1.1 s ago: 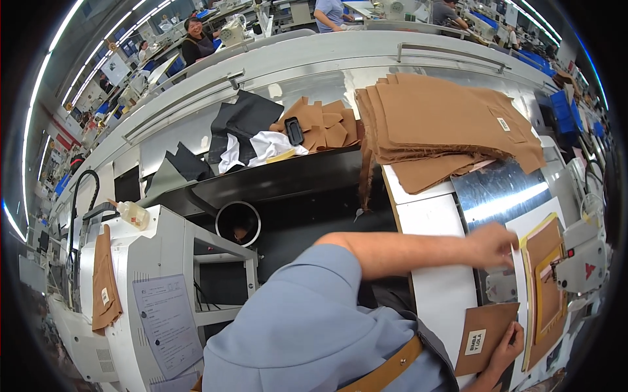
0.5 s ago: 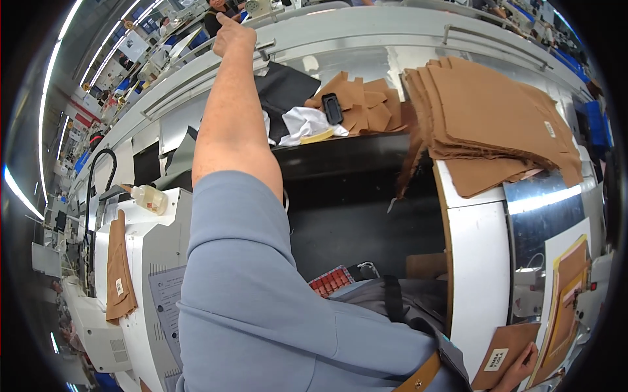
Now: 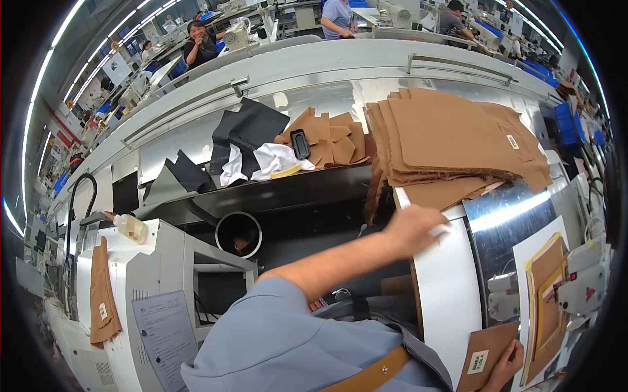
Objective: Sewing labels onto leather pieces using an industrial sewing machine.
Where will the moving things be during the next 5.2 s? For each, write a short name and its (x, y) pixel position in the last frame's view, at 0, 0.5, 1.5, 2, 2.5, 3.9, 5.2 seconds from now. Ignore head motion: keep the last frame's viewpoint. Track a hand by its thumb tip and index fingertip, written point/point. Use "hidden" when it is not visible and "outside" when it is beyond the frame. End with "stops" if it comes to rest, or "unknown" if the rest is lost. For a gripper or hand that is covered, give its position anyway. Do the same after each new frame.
brown pocket piece with white label: (488, 355) (485, 355) (484, 358) (500, 360) stops
left hand: (442, 229)/(444, 221) (511, 328)/(514, 324) (510, 330)/(509, 328) (522, 329)/(521, 325) (521, 332)/(533, 315) (522, 327)/(521, 323) (526, 326)/(524, 323)
right hand: (513, 343)/(512, 343) (513, 344)/(512, 343) (510, 345)/(513, 343) (527, 336)/(526, 336) stops

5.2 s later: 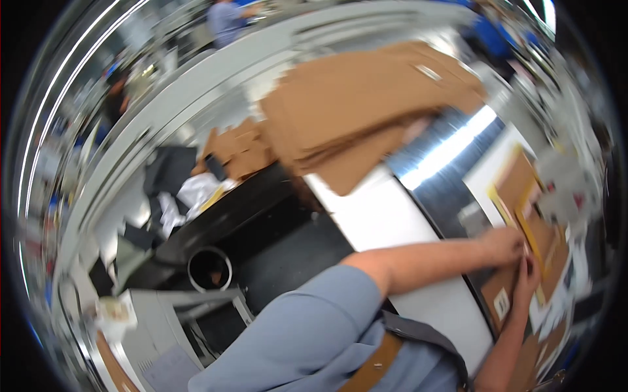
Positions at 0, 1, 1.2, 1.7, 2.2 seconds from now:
brown pocket piece with white label: (501, 294) (506, 298) (511, 297) (530, 268) (535, 235)
left hand: (517, 253)/(514, 249) (457, 314)/(481, 304) (457, 316)/(484, 305) (486, 298)/(511, 274) (509, 271)/(527, 237)
right hand: (523, 258)/(523, 257) (529, 265)/(527, 264) (537, 266)/(535, 265) (547, 230)/(545, 231) (544, 198)/(544, 201)

